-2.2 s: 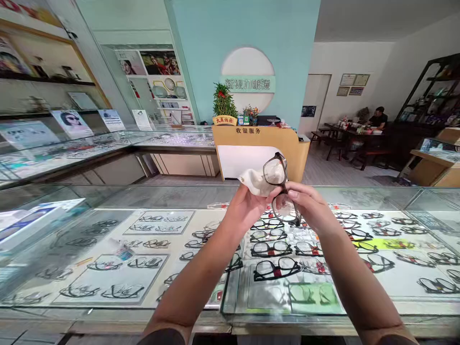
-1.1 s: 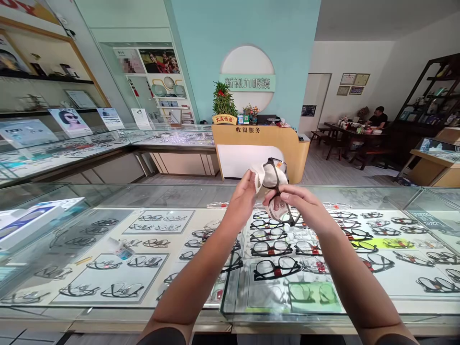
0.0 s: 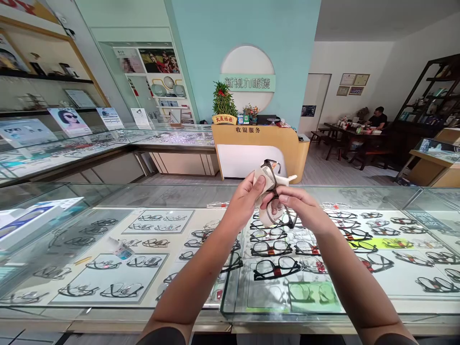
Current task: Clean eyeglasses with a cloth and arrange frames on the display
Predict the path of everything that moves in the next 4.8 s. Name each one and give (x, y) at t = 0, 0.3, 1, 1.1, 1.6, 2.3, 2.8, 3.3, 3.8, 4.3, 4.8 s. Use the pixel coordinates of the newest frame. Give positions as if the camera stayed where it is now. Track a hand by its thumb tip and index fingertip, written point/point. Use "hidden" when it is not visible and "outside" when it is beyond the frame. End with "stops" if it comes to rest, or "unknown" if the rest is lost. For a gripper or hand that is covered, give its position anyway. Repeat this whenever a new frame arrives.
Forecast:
dark-framed eyeglasses with orange tag: (277, 192) (275, 195) (276, 194) (278, 192) (277, 192) (279, 190) (272, 193) (286, 178) (285, 178) stops
cream cleaning cloth: (269, 181) (266, 189) (269, 190) (268, 188) (268, 194) (268, 186) (267, 188) (273, 213) (281, 210) (276, 210) (276, 204)
left hand: (267, 175)/(272, 180) (274, 188)/(271, 186) (264, 178)/(267, 188) (271, 187)/(270, 188) (264, 175)/(266, 187) (268, 179)/(267, 184) (257, 169)/(261, 185) (274, 180)/(273, 198) (291, 203)/(286, 200) (281, 187)/(277, 200) (289, 193)/(284, 187)
right hand: (276, 196)/(265, 204) (279, 198)/(268, 209) (276, 197)/(271, 214) (278, 193)/(274, 210) (277, 191)/(271, 208) (280, 190)/(273, 208) (272, 195)/(264, 212) (290, 179)/(276, 183) (289, 178)/(275, 182) (282, 183)/(267, 187) (287, 182)/(270, 184)

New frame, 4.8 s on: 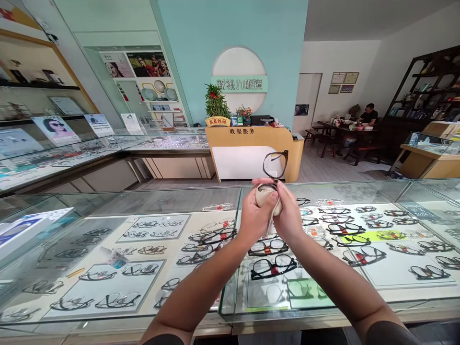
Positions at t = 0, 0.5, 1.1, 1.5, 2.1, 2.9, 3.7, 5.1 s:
cream cleaning cloth: (268, 203) (269, 205) (268, 207) (270, 205) (262, 207) (260, 212) (265, 209) (263, 210)
left hand: (279, 191)/(276, 186) (266, 184)/(270, 194) (271, 190)/(274, 194) (280, 199)/(278, 183) (272, 186)/(271, 183) (269, 183)/(276, 180) (271, 187)/(269, 195) (268, 192)/(259, 197)
right hand: (277, 181)/(261, 184) (286, 175)/(271, 185) (287, 176)/(275, 182) (288, 174)/(272, 180) (273, 187)/(258, 182) (277, 184)/(262, 176) (275, 184)/(259, 180) (282, 178)/(269, 179)

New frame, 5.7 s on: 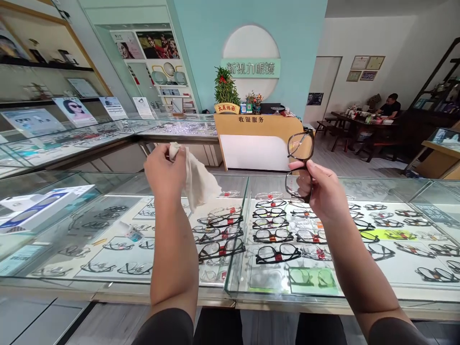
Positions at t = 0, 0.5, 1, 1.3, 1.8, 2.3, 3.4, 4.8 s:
dark-framed eyeglasses with orange tag: (300, 165) (288, 176) (286, 196) (278, 170) (272, 157) (276, 155) stops
cream cleaning cloth: (197, 179) (195, 187) (191, 203) stops
left hand: (187, 147)/(181, 157) (243, 167)/(233, 142) (277, 208)/(275, 164) (273, 185)/(250, 151) (267, 171)/(238, 146) (265, 166)/(244, 141) (260, 170)/(241, 143) (260, 172)/(240, 143)
right hand: (306, 160)/(291, 167) (290, 172)/(279, 188) unknown

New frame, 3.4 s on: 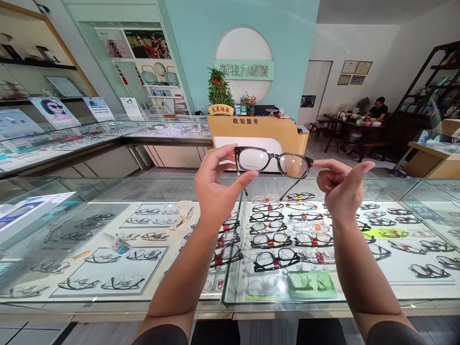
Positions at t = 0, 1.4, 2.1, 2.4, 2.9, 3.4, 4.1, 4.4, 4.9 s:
left hand: (259, 175)/(238, 147) (259, 177)/(237, 147) (264, 179)/(241, 149) (268, 180)/(243, 152) (266, 176)/(242, 153) (268, 178)/(241, 152) (266, 176)/(241, 152) stops
right hand: (367, 159)/(310, 169) (386, 149)/(343, 182) (384, 155)/(338, 190) (328, 166)/(325, 161) (296, 173)/(310, 158) (292, 174)/(305, 160) (291, 174)/(307, 162) (295, 174)/(316, 156) (298, 174)/(318, 155)

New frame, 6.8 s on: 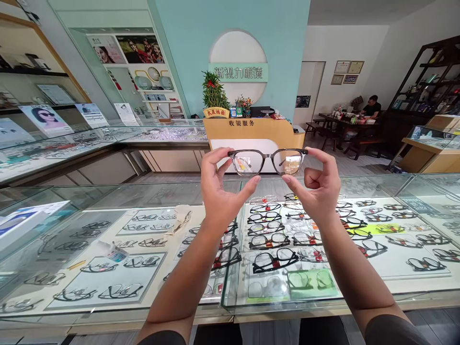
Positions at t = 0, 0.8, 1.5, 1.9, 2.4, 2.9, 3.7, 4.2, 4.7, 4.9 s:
dark-framed eyeglasses with orange tag: (267, 160) (266, 162) (262, 163) (267, 167) (266, 167) (271, 167) (266, 169) (269, 184) (277, 172) (271, 171)
left hand: (259, 179)/(232, 151) (256, 180)/(227, 154) (258, 177)/(227, 151) (260, 181)/(227, 153) (261, 183)/(228, 155) (264, 183)/(234, 152) (263, 179)/(233, 154) (264, 190)/(252, 155) (265, 182)/(261, 177) (275, 184)/(273, 189)
right hand: (283, 176)/(304, 153) (282, 179)/(304, 159) (281, 184)/(301, 161) (309, 167)/(303, 157) (306, 163)/(297, 155) (311, 166)/(286, 164) (302, 166)/(282, 170) (277, 183)/(277, 184) (278, 177)/(277, 180) (275, 179)/(272, 180)

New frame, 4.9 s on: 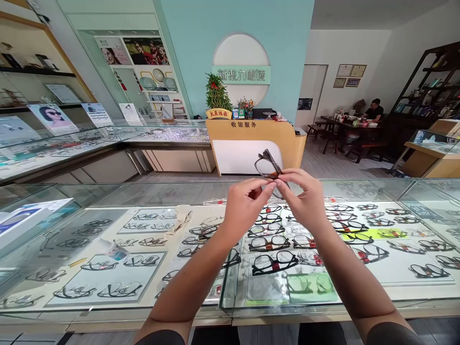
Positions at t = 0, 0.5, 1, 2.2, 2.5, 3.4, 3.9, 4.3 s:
dark-framed eyeglasses with orange tag: (272, 172) (264, 177) (222, 204) (218, 211) stops
clear-framed eyeglasses with red tag: hidden hidden hidden (224, 202) (221, 199) (268, 203) stops
left hand: (277, 185)/(274, 190) (262, 180)/(259, 184) (221, 204)/(219, 206) (223, 201)/(221, 197) (224, 197)/(221, 194) (268, 207)/(265, 209) stops
right hand: (276, 181)/(273, 182) (271, 190)/(268, 191) (292, 193)/(282, 184) (293, 200)/(290, 201) (295, 203)/(291, 204) (278, 208)/(281, 208) (275, 210)/(282, 208) (273, 211)/(282, 209)

